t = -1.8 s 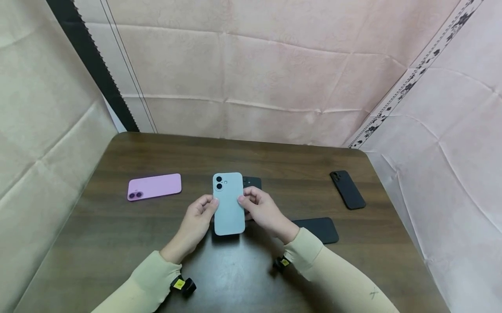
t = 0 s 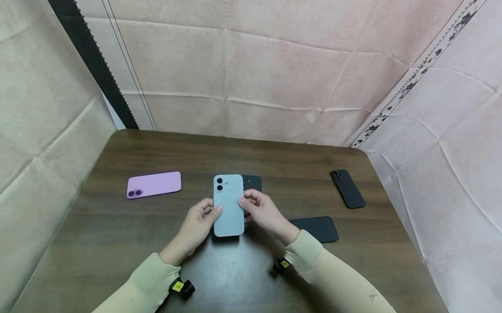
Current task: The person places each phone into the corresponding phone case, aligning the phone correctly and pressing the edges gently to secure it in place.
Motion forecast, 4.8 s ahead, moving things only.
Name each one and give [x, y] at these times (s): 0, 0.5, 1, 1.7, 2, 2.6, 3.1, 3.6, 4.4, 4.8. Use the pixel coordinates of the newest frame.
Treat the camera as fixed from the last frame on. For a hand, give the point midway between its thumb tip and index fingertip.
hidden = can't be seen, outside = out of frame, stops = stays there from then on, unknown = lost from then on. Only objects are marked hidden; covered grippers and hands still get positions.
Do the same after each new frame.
light blue phone in case: [229, 205] [216, 207] [210, 210] [213, 216] [214, 217] [211, 221] stops
left hand: [220, 207] [208, 206] [202, 206] [201, 212] [204, 214] [204, 213] [188, 196] [164, 180] [151, 186] [149, 186]
right hand: [237, 200] [247, 196] [259, 194] unknown

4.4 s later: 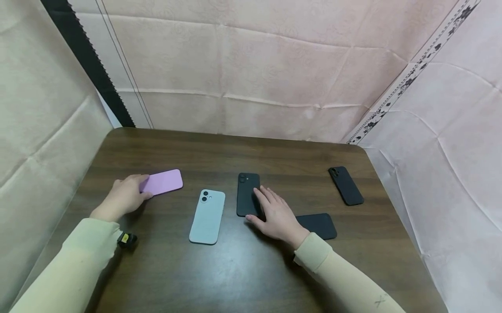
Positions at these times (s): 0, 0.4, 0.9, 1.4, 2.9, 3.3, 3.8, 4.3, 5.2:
purple phone: [157, 183] [157, 184] [158, 185] [162, 186] [210, 206] [217, 210] [219, 211] [220, 210] [226, 190]
left hand: [148, 185] [146, 185] [147, 186] [150, 183] [201, 201] [208, 204] [209, 205] [209, 198] [209, 191]

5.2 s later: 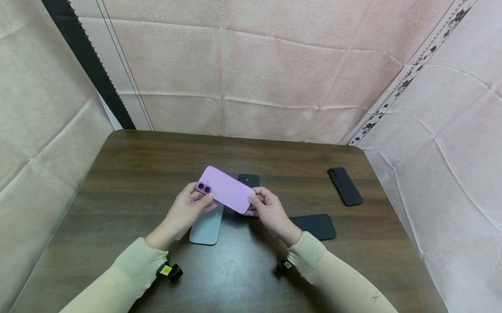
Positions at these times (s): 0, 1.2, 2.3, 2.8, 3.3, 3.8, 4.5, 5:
purple phone: [226, 190] [221, 200] [219, 201] [217, 206] [218, 209] stops
black phone: [249, 181] [249, 181] [249, 181] [249, 181] [244, 196] [245, 193] [248, 192] [249, 192]
right hand: [246, 196] [238, 206] [231, 218] [241, 198] [248, 183] [247, 189] [251, 193] [251, 193]

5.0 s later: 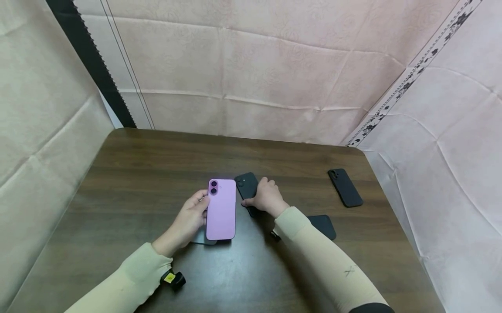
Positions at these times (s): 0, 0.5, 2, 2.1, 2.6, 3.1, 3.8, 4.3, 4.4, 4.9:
black phone: [250, 192] [252, 194] [248, 179] stops
black phone case: [322, 225] [322, 225] [309, 237] [308, 237] [304, 232] [284, 216] [253, 209] [243, 212] stops
left hand: [212, 196] [212, 196] [213, 198] [213, 198] [214, 199] [215, 200] [217, 199] [223, 200] stops
right hand: [251, 193] [254, 197] [292, 228] [292, 227] [292, 216] [282, 198] [258, 189] [249, 191] stops

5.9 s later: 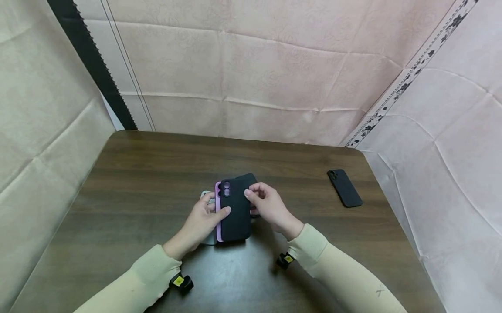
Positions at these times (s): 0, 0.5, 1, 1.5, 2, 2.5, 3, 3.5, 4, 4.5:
purple phone: [219, 215] [218, 211] [225, 195] [225, 196] [226, 197] [227, 198] [230, 200] [230, 199] [231, 199] [235, 194]
black phone case: [235, 210] [233, 213] [232, 215] [233, 216] [234, 218] [234, 218] [235, 220] [235, 221] [236, 222] [238, 216]
left hand: [226, 201] [226, 202] [226, 203] [226, 204] [227, 205] [229, 205] [231, 208] [231, 208] [232, 209] [235, 211]

